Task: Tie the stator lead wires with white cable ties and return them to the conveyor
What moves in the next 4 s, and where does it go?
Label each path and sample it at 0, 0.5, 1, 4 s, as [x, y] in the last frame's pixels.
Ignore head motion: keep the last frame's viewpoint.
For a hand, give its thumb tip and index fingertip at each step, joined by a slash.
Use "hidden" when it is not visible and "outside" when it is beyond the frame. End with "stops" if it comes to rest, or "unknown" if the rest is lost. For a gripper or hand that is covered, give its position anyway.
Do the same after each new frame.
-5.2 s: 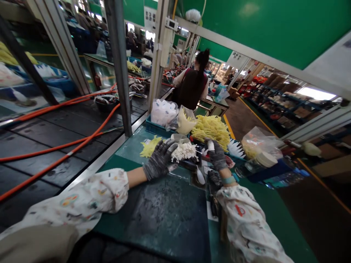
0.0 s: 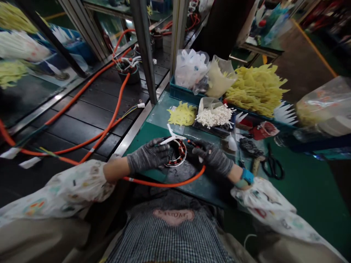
left hand: [163, 162]/[168, 159] [165, 152]/[172, 155] [169, 155]/[173, 148] [168, 168]/[173, 161]
right hand: [194, 150]/[189, 145] [175, 159]/[173, 155] [187, 159]/[187, 148] [187, 149]/[180, 145]

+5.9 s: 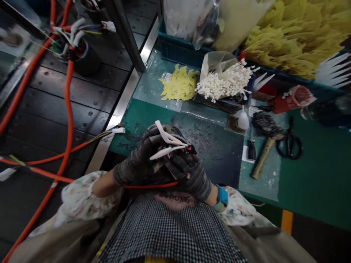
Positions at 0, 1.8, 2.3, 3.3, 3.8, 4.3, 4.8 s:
stator with orange cable: [170, 148] [185, 144] [186, 142] [173, 129] [174, 131] stops
white cable tie: hidden hidden hidden hidden [206, 135] [195, 143] [185, 150]
left hand: [165, 158]/[168, 135] [185, 157]/[191, 129] [184, 152]/[187, 124] [162, 146]/[175, 143] [176, 145]/[178, 142] [178, 143]/[177, 142] [177, 143]/[180, 141]

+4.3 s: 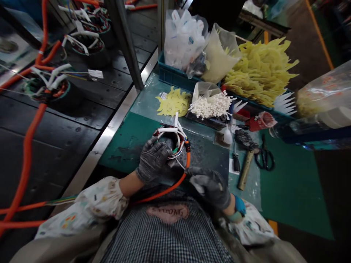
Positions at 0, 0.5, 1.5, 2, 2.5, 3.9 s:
stator with orange cable: [169, 144] [170, 145] [169, 143] [169, 145] [171, 144] [162, 147]
white cable tie: [190, 156] [181, 162] [174, 150] [176, 149] [180, 149] [181, 143]
left hand: [172, 156]/[171, 155] [171, 156]/[174, 154] [173, 154]/[176, 152] [174, 153]/[175, 155] [173, 155]/[176, 153] [156, 158]/[155, 159]

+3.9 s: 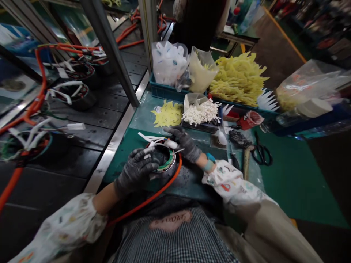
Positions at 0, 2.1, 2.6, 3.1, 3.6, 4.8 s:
white cable tie: [179, 150] [183, 143] stops
white cable tie: hidden hidden [168, 176] [169, 175] [169, 176] [165, 167]
left hand: [158, 169]/[157, 170] [165, 168]/[160, 166] [161, 168]/[164, 166] [165, 167]/[164, 164] stops

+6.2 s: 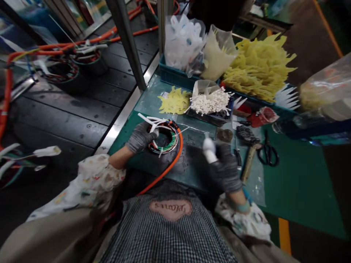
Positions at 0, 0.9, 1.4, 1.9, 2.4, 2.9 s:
stator with orange cable: [164, 138] [169, 154] [176, 152] [174, 153] [173, 153] [178, 153]
white cable tie: [185, 129] [200, 170] [200, 164] [199, 162] [202, 163] hidden
white cable tie: [161, 153] [171, 184] [173, 184] [170, 183] [169, 184] [174, 184]
small white glue bottle: hidden [180, 171] [182, 169] [180, 167] [184, 168] [189, 168]
left hand: [159, 133]/[160, 124] [162, 166]/[171, 148] [173, 158]/[178, 141] [167, 162]/[175, 144] [166, 161]/[177, 145] [180, 150]/[187, 142]

